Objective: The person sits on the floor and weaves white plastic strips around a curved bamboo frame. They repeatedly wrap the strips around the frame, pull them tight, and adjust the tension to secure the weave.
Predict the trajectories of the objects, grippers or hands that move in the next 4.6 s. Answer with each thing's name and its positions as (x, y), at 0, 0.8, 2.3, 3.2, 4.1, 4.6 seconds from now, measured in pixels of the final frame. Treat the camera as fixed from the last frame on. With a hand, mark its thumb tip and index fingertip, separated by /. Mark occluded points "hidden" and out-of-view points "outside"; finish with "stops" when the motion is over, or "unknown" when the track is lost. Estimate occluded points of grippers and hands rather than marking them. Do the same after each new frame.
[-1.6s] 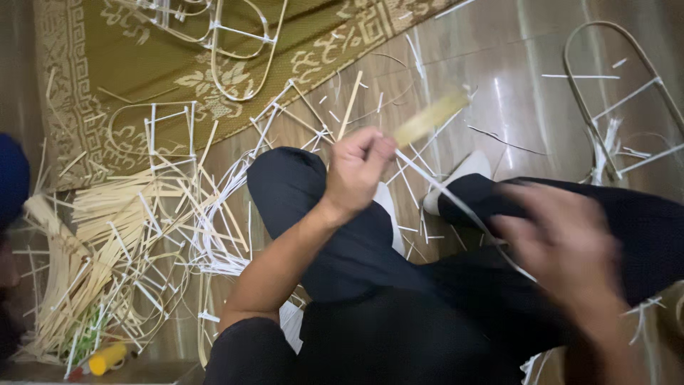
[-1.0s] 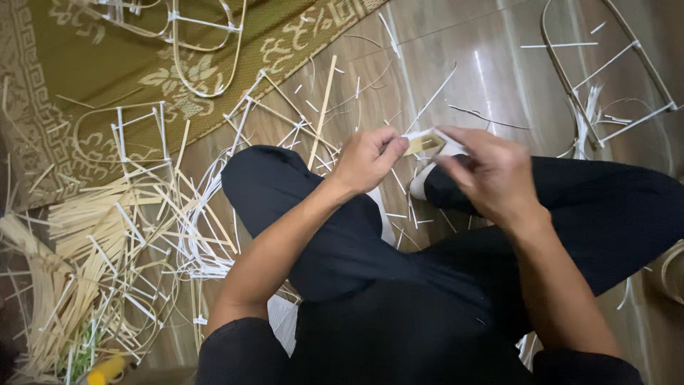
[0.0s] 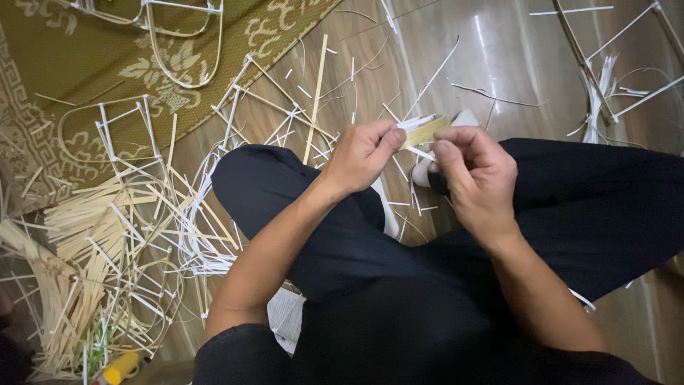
curved bamboo frame with white crossbars: (424, 130) (427, 130) (418, 145) (419, 141) (421, 137) (414, 132)
long white plastic strip: (421, 153) (415, 146) (408, 140) (409, 139) (410, 136) (403, 131)
left hand: (401, 131)/(401, 140) (399, 130)/(395, 139) (399, 124)/(400, 143) (399, 125)/(404, 141) (395, 126)/(396, 143) (384, 117)/(385, 136)
right hand: (440, 145)/(438, 141) (426, 143)/(429, 145) (419, 140)/(412, 157) (419, 142)/(412, 155) (419, 142)/(407, 152) (416, 141)/(404, 148)

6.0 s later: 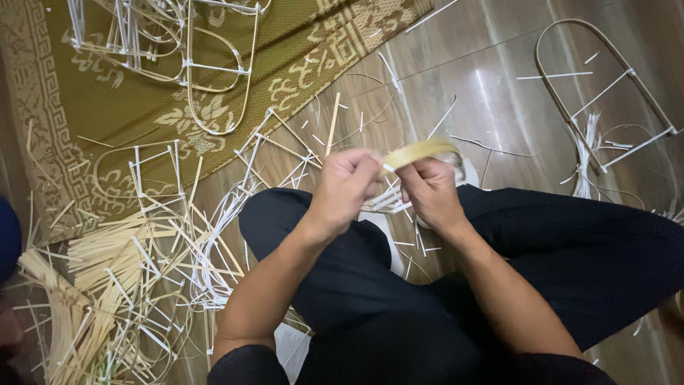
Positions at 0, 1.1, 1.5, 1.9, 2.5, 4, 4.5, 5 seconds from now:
curved bamboo frame with white crossbars: (417, 164) (415, 161) (411, 182) (416, 163) (428, 172) (417, 144) (441, 176) (439, 179)
long white plastic strip: (389, 169) (428, 239) (405, 148) (417, 178) (415, 183) (400, 183) (395, 154) (394, 156)
left hand: (378, 162)/(385, 174) (388, 167)/(395, 169) (404, 186)/(415, 178) (388, 156)/(393, 166) (395, 175)/(398, 187) (385, 151)/(383, 172) (397, 181)/(401, 197) (399, 181)/(406, 193)
right hand: (399, 162)/(388, 171) (424, 195)/(417, 173) (402, 157)/(395, 159) (405, 196)/(398, 193) (411, 202)/(403, 202) (406, 185)/(398, 194) (392, 129)/(383, 130) (386, 134)/(378, 135)

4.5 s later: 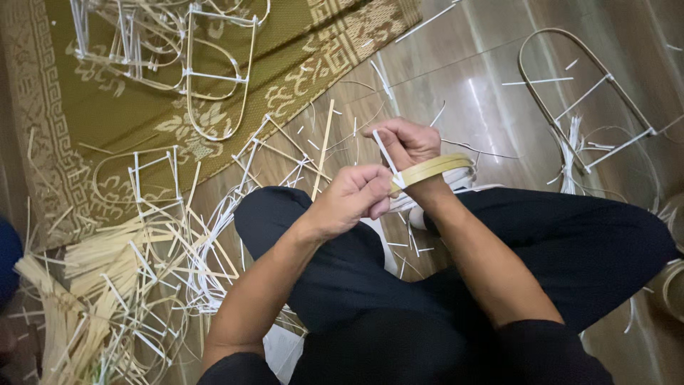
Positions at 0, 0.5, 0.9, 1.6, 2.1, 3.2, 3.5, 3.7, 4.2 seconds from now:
curved bamboo frame with white crossbars: (430, 174) (428, 177) (407, 152) (402, 163) (403, 164) (404, 164) (404, 163) (409, 163) (404, 170)
long white plastic strip: (385, 154) (384, 157) (374, 141) (377, 149) (376, 151) (409, 158) (400, 178) (399, 175) (382, 170)
left hand: (388, 180)/(392, 195) (389, 179)/(396, 191) (377, 163)/(383, 173) (382, 170)/(384, 182) (381, 172)/(385, 184) (381, 174)/(383, 182) (382, 173)/(383, 183) (383, 172)/(385, 182) (377, 164)/(378, 176)
right hand: (382, 130)/(373, 131) (376, 135)/(369, 136) (436, 188)/(433, 164) (422, 159)/(411, 148) (417, 162)/(408, 149) (404, 189)/(400, 189) (397, 208)/(396, 202) (394, 208)/(394, 204) (384, 212)/(383, 204)

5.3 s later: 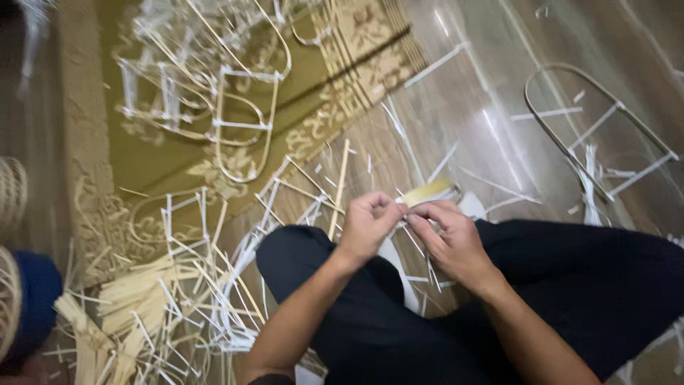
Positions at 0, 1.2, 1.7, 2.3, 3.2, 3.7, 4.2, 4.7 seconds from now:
curved bamboo frame with white crossbars: (427, 195) (400, 194) (381, 170) (419, 192) (406, 186) (412, 192) (410, 196) (412, 200)
long white plastic strip: (406, 212) (388, 199) (428, 183) (420, 200) (400, 210) stops
left hand: (403, 206)/(401, 214) (401, 223)/(397, 231) (412, 232)/(410, 227) (395, 208)/(397, 215) (388, 191)/(388, 199) (397, 203)/(393, 209) (388, 208)/(390, 221) (385, 209)/(388, 222)
right hand: (413, 220)/(411, 214) (425, 242)/(422, 220) (436, 221)/(425, 216) (421, 230)/(415, 229) (411, 231)/(412, 210) (401, 215)/(397, 223) stops

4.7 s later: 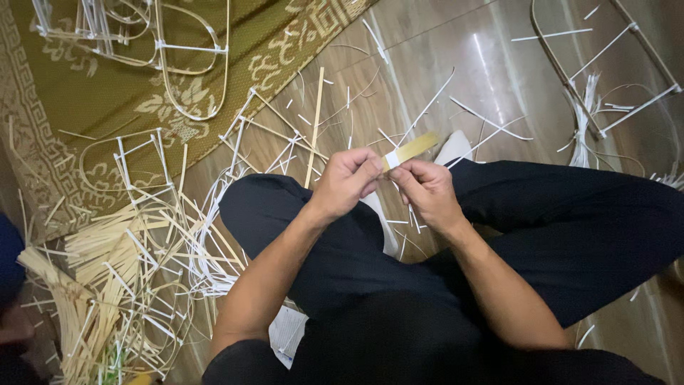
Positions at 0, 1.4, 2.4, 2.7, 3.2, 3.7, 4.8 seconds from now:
curved bamboo frame with white crossbars: (409, 151) (373, 121) (357, 117) (410, 134) (414, 150) (441, 178) (397, 158)
long white plastic strip: (393, 160) (408, 111) (402, 157) (403, 175) (393, 172) (397, 151) (378, 143)
left hand: (380, 163)/(383, 177) (383, 162)/(384, 163) (318, 105)/(321, 126) (379, 143)/(375, 157) (390, 163)/(383, 170) (402, 183)/(402, 196) (387, 168)/(397, 175)
right hand: (396, 172)/(389, 178) (427, 182)/(421, 184) (466, 215)/(473, 218) (412, 191)/(413, 167) (399, 184)/(394, 190) (396, 126)/(391, 127) (383, 162)/(384, 150)

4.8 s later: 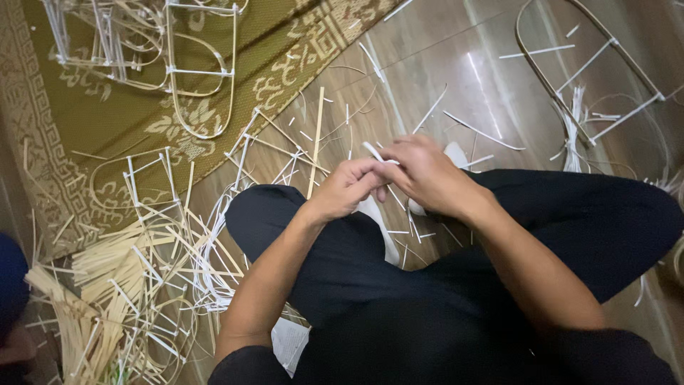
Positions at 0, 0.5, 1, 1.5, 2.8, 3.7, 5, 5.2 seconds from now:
long white plastic strip: (373, 151) (371, 125) (389, 147) (386, 147) (415, 195) (390, 142) (398, 147) (397, 148)
left hand: (383, 174)/(393, 181) (361, 165)/(370, 172) (356, 174)/(367, 180) (353, 171)/(362, 178) (389, 172)/(378, 160) (394, 173)/(381, 161) (394, 177)/(386, 158) (395, 179)/(387, 158)
right hand: (378, 168)/(379, 157) (386, 166)/(383, 174) (403, 181)/(405, 184) (395, 185)/(397, 178) (451, 175)/(460, 153) (389, 144)/(383, 116) (391, 160)/(399, 116) (390, 161)/(399, 117)

